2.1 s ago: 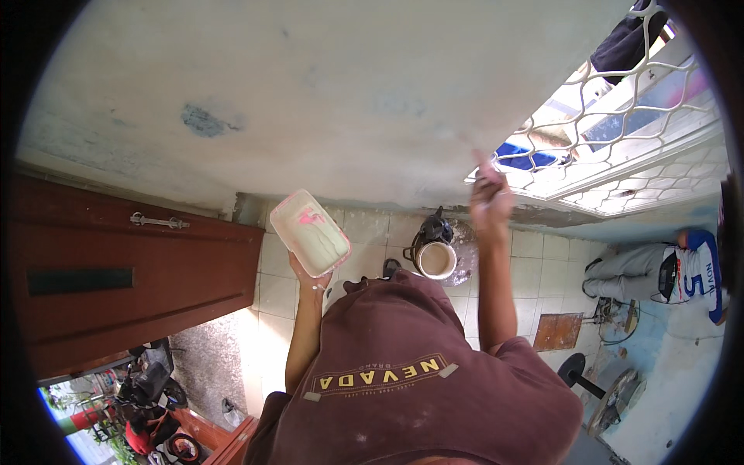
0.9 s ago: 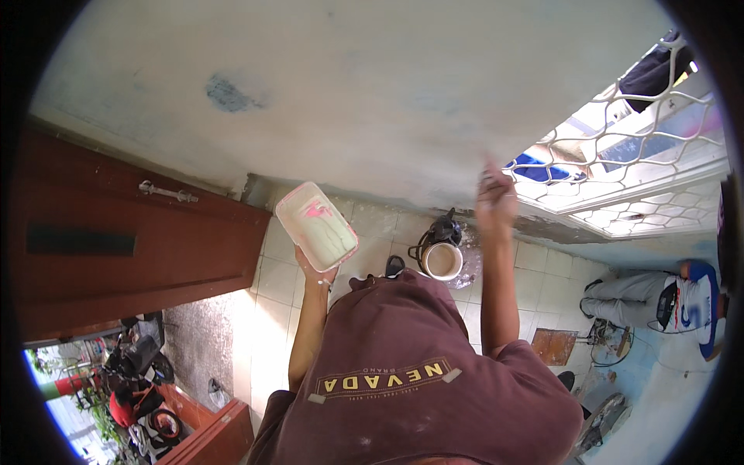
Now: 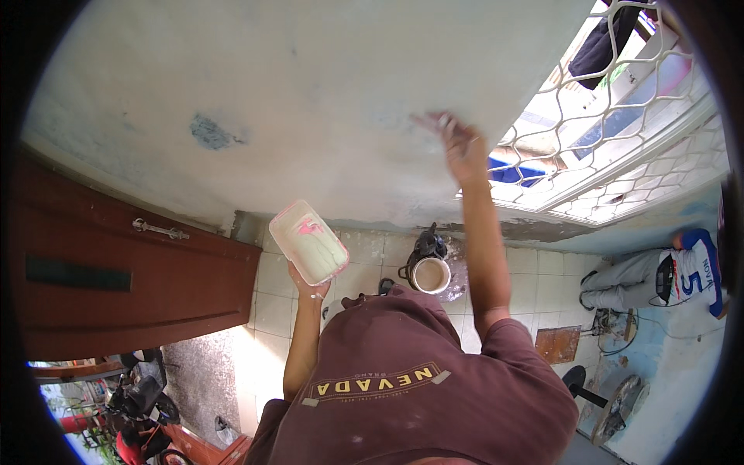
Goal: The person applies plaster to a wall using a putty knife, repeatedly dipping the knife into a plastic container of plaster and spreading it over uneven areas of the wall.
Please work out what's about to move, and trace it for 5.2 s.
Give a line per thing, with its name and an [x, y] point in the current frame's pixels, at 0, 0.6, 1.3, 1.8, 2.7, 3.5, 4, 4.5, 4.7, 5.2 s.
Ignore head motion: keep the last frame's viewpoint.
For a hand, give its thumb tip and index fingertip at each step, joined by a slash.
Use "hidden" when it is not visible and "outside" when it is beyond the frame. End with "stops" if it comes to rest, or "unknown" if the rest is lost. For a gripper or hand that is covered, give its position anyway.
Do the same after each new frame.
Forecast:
pink plastic plaster container: [309, 242] [324, 233] [281, 244] [252, 244] [224, 241] [252, 233] [287, 229] [314, 234] [321, 229] [321, 231]
red putty knife: [432, 123] [412, 144] [385, 121] [245, 243] [211, 239] [266, 219] [386, 187] [465, 144] [407, 178] [444, 172]
left hand: [287, 250]/[309, 231] [301, 238]/[320, 224] [256, 249]/[277, 233] [230, 240]/[251, 224] [211, 237]/[226, 220] [231, 234]/[251, 220] [266, 232]/[287, 217] [295, 240]/[312, 224] [300, 234]/[318, 218] [301, 233]/[319, 216]
right hand: [464, 121]/[452, 112] [426, 140]/[416, 134] [411, 112]/[394, 109] [250, 242]/[256, 237] [215, 241]/[217, 234] [267, 227]/[250, 215] [399, 191]/[393, 188] [480, 146]/[471, 141] [421, 167]/[409, 164] [450, 162]/[443, 162]

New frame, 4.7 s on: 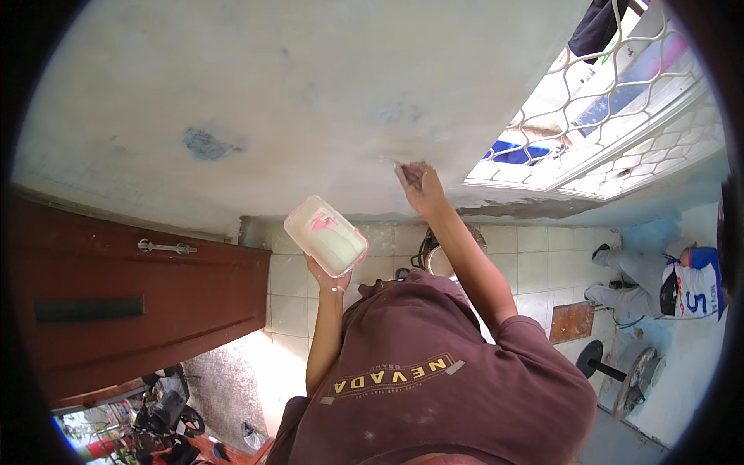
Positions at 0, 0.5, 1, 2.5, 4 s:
red putty knife: [408, 171] [446, 161] [456, 162] [418, 164] [437, 142]
right hand: [421, 158]/[408, 157] [451, 151]/[444, 151] [468, 158]/[451, 154] [433, 163]/[425, 160] [463, 140]/[454, 137]

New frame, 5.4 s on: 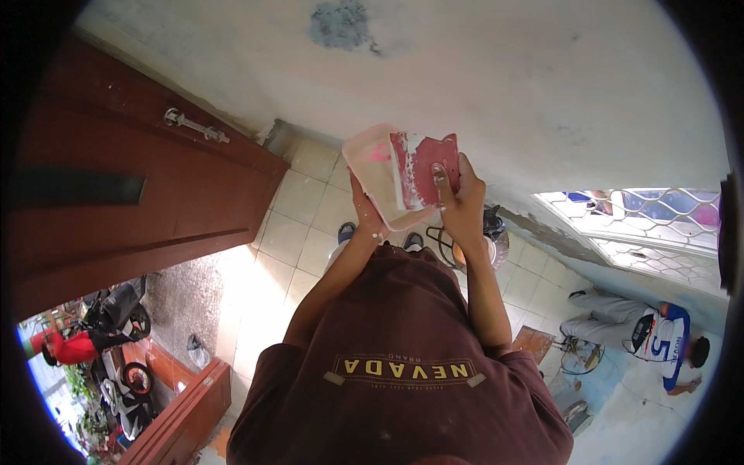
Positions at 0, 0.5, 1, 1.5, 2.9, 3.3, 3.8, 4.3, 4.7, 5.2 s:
pink plastic plaster container: [382, 177] [393, 169] [409, 177] [433, 193] hidden [439, 220] [427, 199] [408, 194] [385, 186] [369, 190]
red putty knife: [424, 170] [474, 171] [518, 193] [595, 171] [604, 191] [607, 166] [632, 134] [611, 115] [546, 158] [532, 157]
left hand: [352, 167]/[390, 149] [363, 153]/[397, 146] [384, 159]/[413, 155] [413, 181]/[434, 170] unknown
right hand: [436, 173]/[441, 161] [476, 183]/[465, 168] [528, 207]/[523, 197] [608, 188]/[605, 179] [612, 209]/[608, 194] [617, 171]/[614, 163] [643, 159]/[644, 146] [635, 133]/[625, 113] [561, 152]/[558, 150] [546, 161]/[544, 161]

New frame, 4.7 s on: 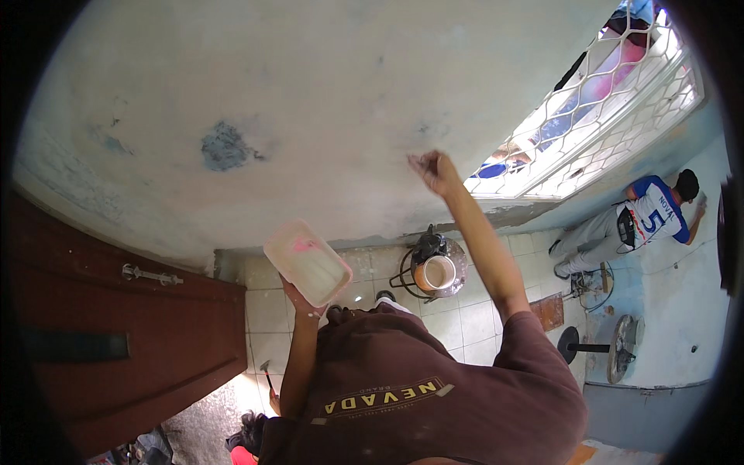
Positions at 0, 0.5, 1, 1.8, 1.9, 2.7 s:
pink plastic plaster container: [308, 264] [298, 273] [298, 278] [299, 263] [300, 263] [310, 262]
red putty knife: [421, 160] [414, 168] [414, 148] [335, 232] [331, 238] [326, 241]
left hand: [283, 266]/[302, 246] [274, 276]/[294, 257] [272, 276]/[292, 258] [264, 258]/[292, 237] [265, 257]/[294, 235] [279, 260]/[303, 239]
right hand: [430, 147]/[426, 148] [427, 162]/[424, 163] [423, 141]/[411, 141] [345, 239]/[351, 224] [340, 243]/[345, 228] [328, 252]/[323, 222]

